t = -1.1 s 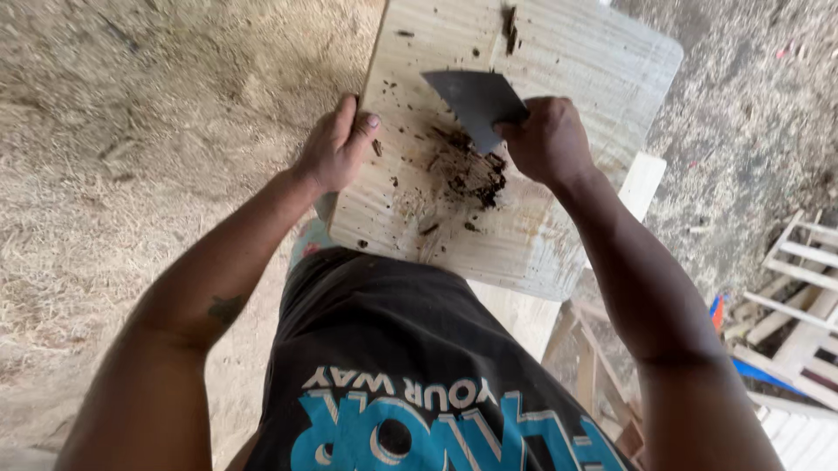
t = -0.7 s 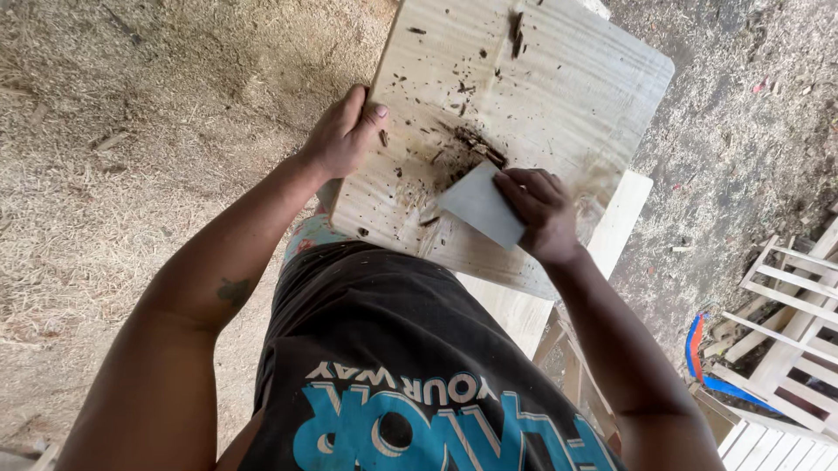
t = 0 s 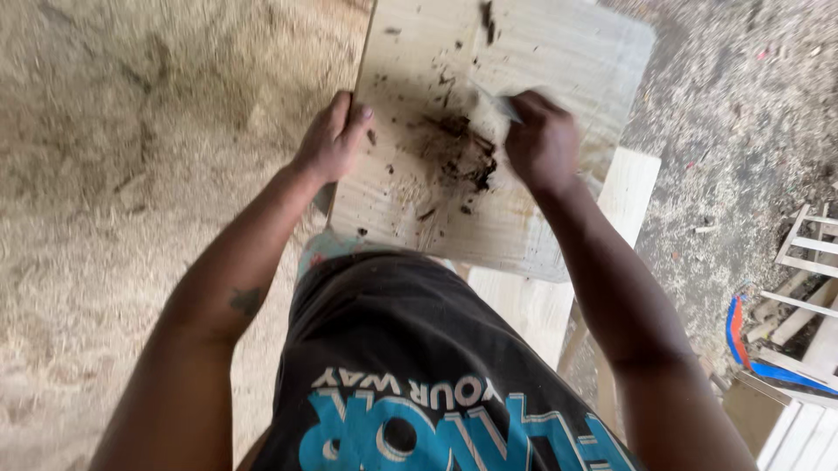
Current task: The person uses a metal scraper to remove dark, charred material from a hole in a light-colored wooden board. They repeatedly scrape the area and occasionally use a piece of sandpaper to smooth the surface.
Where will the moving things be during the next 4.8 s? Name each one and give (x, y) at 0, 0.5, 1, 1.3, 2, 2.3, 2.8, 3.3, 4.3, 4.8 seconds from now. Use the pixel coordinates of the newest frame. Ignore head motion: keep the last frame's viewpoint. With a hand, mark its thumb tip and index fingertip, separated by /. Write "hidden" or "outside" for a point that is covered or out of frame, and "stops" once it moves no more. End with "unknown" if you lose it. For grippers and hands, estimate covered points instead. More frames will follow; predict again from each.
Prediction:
large dark metal scraper: (495, 103) (614, 134) (603, 146) (618, 159) (590, 173) (595, 174) (595, 187) (606, 193) (597, 184) (596, 181)
small gray metal scraper: (323, 198) (365, 66) (396, 39) (404, 17) outside outside outside outside outside outside
left hand: (367, 97)/(361, 102) (442, 111)/(477, 114) (448, 118)/(453, 110) (448, 120)/(470, 124) (414, 86)/(406, 86) (453, 73)/(474, 75) (374, 31)/(368, 43) (453, 110)/(468, 119) (461, 97)/(478, 103) (455, 107)/(464, 100)
right hand: (528, 99)/(510, 93) (567, 151)/(574, 154) (556, 159)/(553, 166) (567, 167)/(560, 172) (555, 169)/(541, 176) (558, 172)/(549, 177) (560, 183)/(555, 181) (567, 187)/(563, 182) (562, 178)/(551, 180) (561, 177)/(554, 176)

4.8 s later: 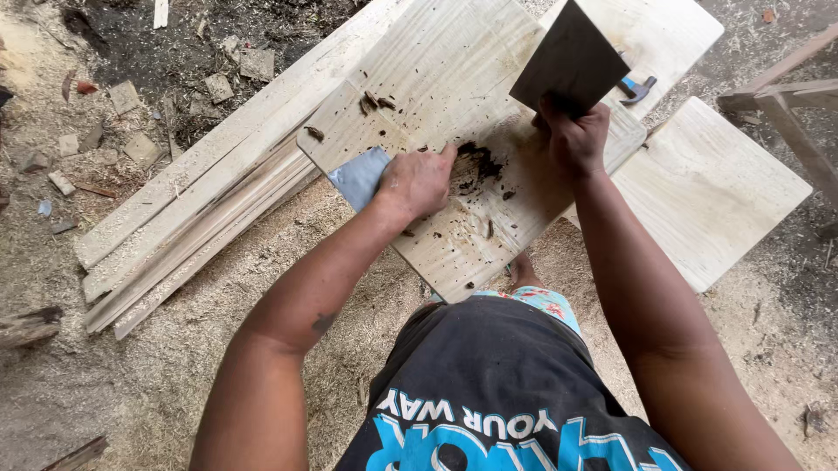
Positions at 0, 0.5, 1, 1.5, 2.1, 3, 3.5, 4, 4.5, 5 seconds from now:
large dark metal scraper: (570, 62) (579, 66) (487, 208) (367, 243) (247, 356) (596, 238) (611, 112) (547, 146) (490, 150) (511, 138)
small gray metal scraper: (360, 177) (286, 247) (295, 360) (338, 383) (347, 437) (367, 366) (361, 417) (322, 367) (260, 195) (280, 177)
left hand: (443, 175)/(441, 160) (370, 228)/(358, 222) (283, 301)/(288, 307) (340, 332)/(339, 336) (355, 365)/(352, 375) (336, 321)/(348, 323) (348, 378)/(357, 391) (300, 351)/(311, 347) (218, 203)/(228, 206) (237, 176)/(247, 191)
right hand: (546, 100)/(542, 106) (554, 101)/(548, 112) (472, 180)/(456, 154) (385, 262)/(386, 257) (277, 359)/(292, 355) (588, 257)/(594, 226) (588, 143)/(611, 114) (522, 170)/(526, 150) (493, 181)/(507, 190) (501, 173)/(503, 180)

